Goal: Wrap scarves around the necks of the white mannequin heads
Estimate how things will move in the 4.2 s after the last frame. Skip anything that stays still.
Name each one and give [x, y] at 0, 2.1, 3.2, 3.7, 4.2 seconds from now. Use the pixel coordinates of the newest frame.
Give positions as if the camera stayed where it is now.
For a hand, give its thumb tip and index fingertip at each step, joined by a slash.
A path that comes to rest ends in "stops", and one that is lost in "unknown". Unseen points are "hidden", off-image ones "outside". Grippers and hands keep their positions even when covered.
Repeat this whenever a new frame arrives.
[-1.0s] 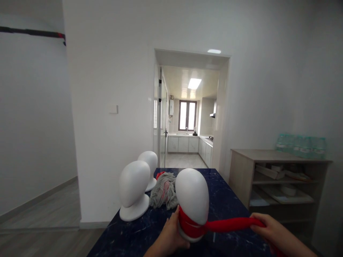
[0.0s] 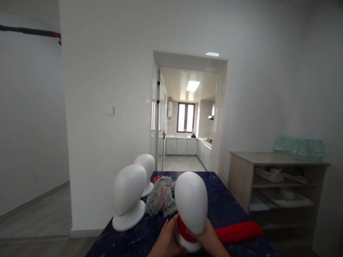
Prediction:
white mannequin head: [191, 207] [210, 171] stops
white mannequin head: [129, 196] [129, 196] [129, 194] [131, 194] [182, 203]
dark red scarf: [230, 233] [211, 184] [215, 186] stops
left hand: [184, 255]/[182, 212] [186, 240]/[190, 229] [129, 213]/[122, 202] [136, 210]/[128, 201] [187, 221]/[175, 203]
right hand: [188, 233]/[191, 212] [213, 189]/[222, 181] [217, 216]/[220, 212] stops

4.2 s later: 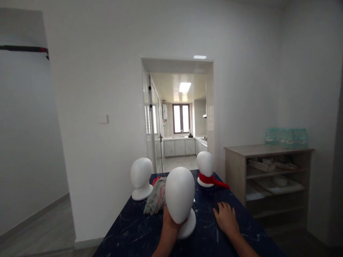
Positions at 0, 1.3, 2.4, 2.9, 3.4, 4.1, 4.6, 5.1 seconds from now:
gray scarf: [156, 198] [159, 193] [120, 227] [152, 208] [147, 203] [131, 188] [162, 210] [185, 177]
left hand: [185, 216]/[173, 200] [164, 204]/[159, 196] [96, 212]/[94, 208] [143, 239]/[139, 227] unknown
right hand: [215, 209]/[218, 205] [216, 209]/[218, 205] [216, 209]/[218, 206] [216, 209]/[219, 206] [216, 209]/[218, 205] [191, 199]/[188, 193] unknown

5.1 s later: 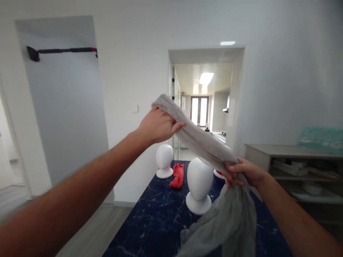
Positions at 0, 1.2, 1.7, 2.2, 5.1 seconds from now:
gray scarf: [214, 156] [219, 155] [236, 147] [236, 189] [240, 211]
left hand: [184, 125]/[179, 122] [176, 100]/[180, 101] [205, 114]/[208, 110] [237, 156]/[240, 147] [195, 209]/[202, 206]
right hand: [229, 169]/[235, 176] [247, 189]/[250, 186] [273, 168]/[269, 165] [242, 172]/[232, 168] [207, 196]/[212, 198]

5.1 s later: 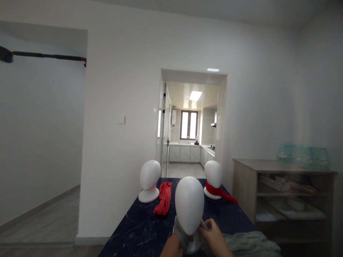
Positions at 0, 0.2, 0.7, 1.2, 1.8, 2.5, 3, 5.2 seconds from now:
gray scarf: [236, 244] [238, 246] [233, 248] [229, 254] outside [230, 256] [229, 256] outside
right hand: [198, 227]/[204, 228] [200, 235]/[204, 236] [193, 234]/[192, 235] [182, 243]/[185, 234] [182, 243]/[182, 238] [186, 238]/[186, 245] [193, 241]/[195, 247] outside

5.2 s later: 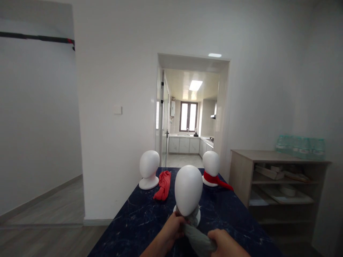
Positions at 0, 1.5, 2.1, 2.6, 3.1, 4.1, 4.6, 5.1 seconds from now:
white mannequin head: [188, 194] [186, 194] [186, 191] [206, 187] [231, 190] [231, 182] [220, 182] [221, 183]
gray scarf: [197, 238] [215, 218] [225, 221] [236, 218] [227, 220] [226, 198] [243, 213] [241, 212]
left hand: [188, 223]/[186, 214] [186, 234]/[179, 201] [184, 235]/[179, 201] [183, 236]/[186, 206] [184, 235]/[186, 209] [185, 233]/[184, 210] [184, 232]/[183, 210] [184, 230]/[183, 209]
right hand: [211, 253]/[210, 253] [249, 208]/[242, 208] [183, 212]/[192, 197] [204, 202]/[212, 195] [223, 206]/[231, 204] [228, 195]/[237, 190] [217, 194]/[226, 188] unknown

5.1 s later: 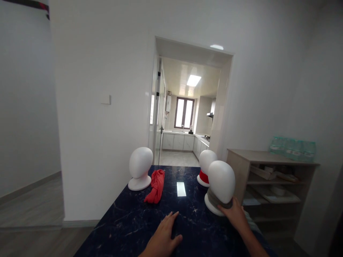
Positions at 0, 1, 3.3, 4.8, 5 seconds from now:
white mannequin head: [140, 168] [141, 167] [179, 203] stops
coral red scarf: [156, 186] [156, 186] [156, 186] [145, 217] [148, 216]
left hand: [179, 239]/[177, 214] [141, 185]/[132, 180] unknown

